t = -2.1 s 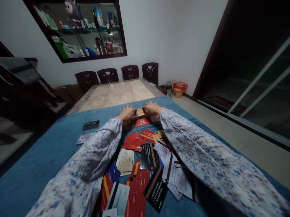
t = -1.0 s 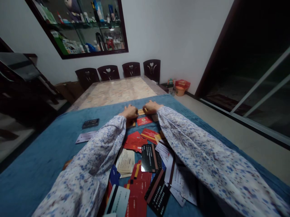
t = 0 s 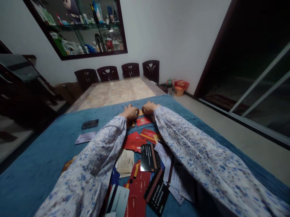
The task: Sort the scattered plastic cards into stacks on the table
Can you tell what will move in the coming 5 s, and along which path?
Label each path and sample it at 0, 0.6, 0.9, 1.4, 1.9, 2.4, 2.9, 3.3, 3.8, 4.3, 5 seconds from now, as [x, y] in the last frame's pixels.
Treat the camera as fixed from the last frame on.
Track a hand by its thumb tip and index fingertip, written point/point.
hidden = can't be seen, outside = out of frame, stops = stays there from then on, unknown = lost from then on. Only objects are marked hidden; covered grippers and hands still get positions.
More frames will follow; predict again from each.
gold card with black stripe: [166, 134] [166, 134] [166, 134] [166, 134] [166, 134] [166, 134] [170, 133] [169, 133] [169, 134] [170, 133] [169, 128]
left hand: [136, 117]/[138, 115] [137, 115]/[138, 112] [138, 116]/[140, 114] [142, 120]/[144, 122] [153, 130]/[153, 131] [164, 134]/[162, 135] [165, 138]/[163, 138] [164, 137]/[162, 139] [163, 136]/[161, 140] [162, 132]/[162, 133] [158, 128]/[164, 123]
right hand: [145, 113]/[143, 113] [148, 113]/[145, 109] [153, 112]/[151, 112] [162, 117]/[161, 119] [171, 125]/[171, 127] [173, 131]/[170, 130] [174, 136]/[172, 135] [173, 136]/[170, 133] [172, 136]/[171, 134] [175, 130]/[171, 131] [175, 125]/[171, 122]

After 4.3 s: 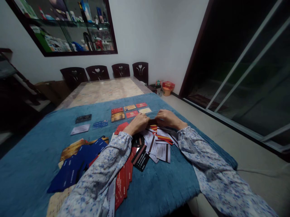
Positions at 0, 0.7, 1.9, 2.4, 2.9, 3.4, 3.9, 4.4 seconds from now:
gold card with black stripe: [152, 121] [152, 118] [152, 118] [152, 118] [151, 118] [150, 119] [146, 117] [140, 113]
left hand: [147, 122]/[148, 124] [144, 119]/[149, 115] [145, 123]/[148, 116] [146, 123]/[148, 117] [146, 123]/[147, 118] [144, 124]/[145, 121] [140, 123]/[140, 119] [133, 119]/[134, 116]
right hand: [157, 120]/[154, 122] [158, 116]/[154, 114] [156, 121]/[152, 114] [156, 121]/[153, 114] [156, 121]/[153, 114] [155, 122]/[153, 118] [151, 120]/[150, 117] [145, 116]/[144, 114]

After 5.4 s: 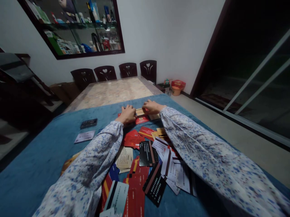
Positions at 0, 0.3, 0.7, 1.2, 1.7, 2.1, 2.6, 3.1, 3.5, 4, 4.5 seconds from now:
left hand: [135, 117]/[135, 115] [135, 115]/[135, 113] [135, 115]/[135, 114] [135, 116]/[134, 115] [133, 116]/[135, 114] [134, 115]/[135, 113] [137, 111]/[139, 112] [142, 116]/[145, 116] [148, 122]/[151, 123] [156, 129]/[156, 130] [161, 134]/[158, 135]
right hand: [145, 116]/[145, 113] [144, 113]/[144, 112] [144, 112]/[143, 111] [143, 112]/[142, 112] [144, 112]/[143, 112] [144, 112]/[144, 111] [150, 109]/[149, 111] [157, 111]/[156, 114] [166, 118]/[164, 120] [170, 125]/[169, 125] [171, 133]/[171, 132]

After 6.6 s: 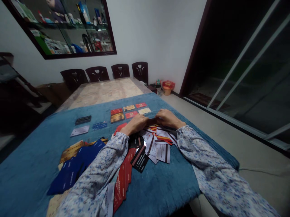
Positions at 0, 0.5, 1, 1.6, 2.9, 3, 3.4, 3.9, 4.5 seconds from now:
gold card with black stripe: [151, 121] [151, 118] [150, 116] [150, 114] [146, 114] [145, 114] [138, 111] [131, 108] [129, 107]
left hand: [145, 121]/[146, 124] [143, 121]/[148, 117] [143, 119]/[146, 114] [141, 119]/[146, 111] [139, 120]/[142, 114] [138, 119]/[140, 113] [132, 116]/[134, 112] [126, 113]/[128, 110] [125, 112]/[126, 110]
right hand: [159, 119]/[155, 120] [157, 117]/[154, 113] [156, 117]/[152, 113] [156, 118]/[151, 109] [151, 117]/[149, 112] [150, 116]/[148, 111] [144, 113]/[141, 109] [137, 109]/[136, 108] [134, 108]/[133, 107]

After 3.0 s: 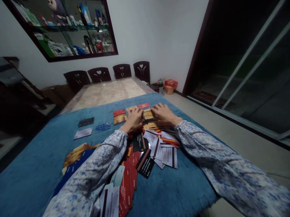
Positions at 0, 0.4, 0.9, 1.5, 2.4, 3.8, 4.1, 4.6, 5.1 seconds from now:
gold card with black stripe: [149, 115] [141, 112] [134, 109] stops
left hand: [141, 120]/[144, 114] [136, 117]/[137, 113] [129, 114]/[131, 111] [128, 112]/[129, 111] [129, 113]/[129, 113] [129, 113]/[128, 112] [128, 112]/[129, 110] [131, 112]/[132, 110] [137, 115]/[140, 112]
right hand: [154, 117]/[152, 112] [147, 114]/[144, 110] [141, 109]/[139, 109] [137, 109]/[136, 108] [137, 109]/[135, 109] [138, 109]/[137, 108] [140, 109]/[139, 107] [145, 107]/[144, 108] [156, 108]/[154, 111]

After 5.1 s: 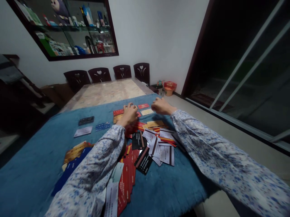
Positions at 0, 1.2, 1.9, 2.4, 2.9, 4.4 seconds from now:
left hand: [136, 115]/[139, 112] [150, 127]/[149, 128] [151, 128]/[148, 130] [150, 126]/[148, 130] [150, 124]/[148, 127] [145, 122]/[149, 115]
right hand: [155, 109]/[153, 111] [160, 123]/[158, 122] [159, 127]/[157, 125] [159, 126]/[157, 125] [159, 124]/[157, 123] [158, 121]/[155, 116]

